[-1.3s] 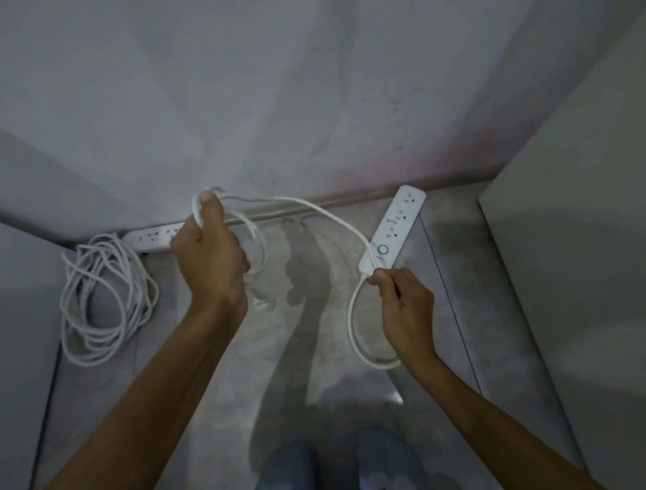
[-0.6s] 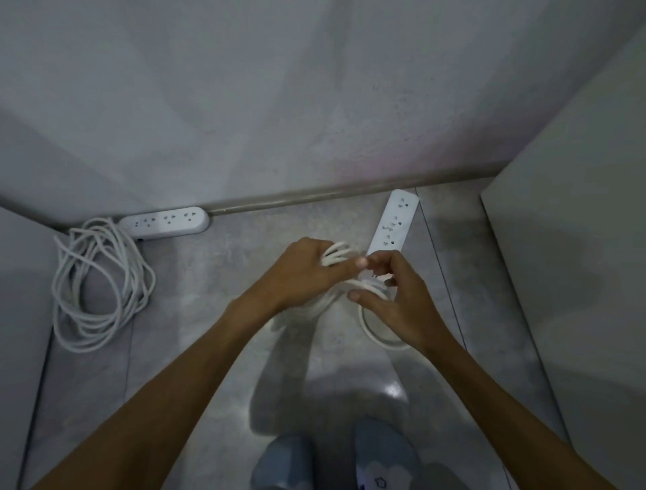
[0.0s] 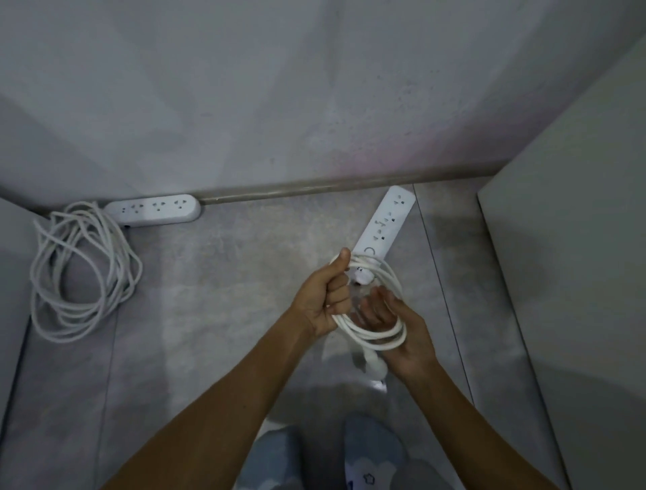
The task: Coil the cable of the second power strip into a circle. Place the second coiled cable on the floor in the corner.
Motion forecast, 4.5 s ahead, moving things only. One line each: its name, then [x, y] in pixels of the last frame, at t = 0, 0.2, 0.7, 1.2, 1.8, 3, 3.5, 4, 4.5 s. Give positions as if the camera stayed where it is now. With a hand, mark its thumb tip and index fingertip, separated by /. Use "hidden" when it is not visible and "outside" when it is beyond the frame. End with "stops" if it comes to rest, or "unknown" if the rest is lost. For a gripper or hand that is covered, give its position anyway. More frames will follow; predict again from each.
white power strip with round button and cable: [369, 267] [376, 269] [377, 275] [364, 272] [327, 240] [321, 233] [317, 232] [320, 201] [319, 200]
left hand: [346, 253]/[342, 272] [345, 265]/[348, 282] [361, 295]/[341, 274] [345, 311]/[336, 279] [292, 257]/[304, 247] [308, 262]/[287, 239] [297, 252]/[288, 238] [300, 226]/[280, 202] [301, 249]/[270, 209]
right hand: [381, 292]/[368, 291] [392, 308]/[390, 309] [400, 314]/[411, 305] [396, 320]/[404, 313] [335, 280]/[352, 281] [325, 267]/[325, 243] [314, 287]/[317, 263] [316, 265]/[321, 232] [316, 271]/[322, 226]

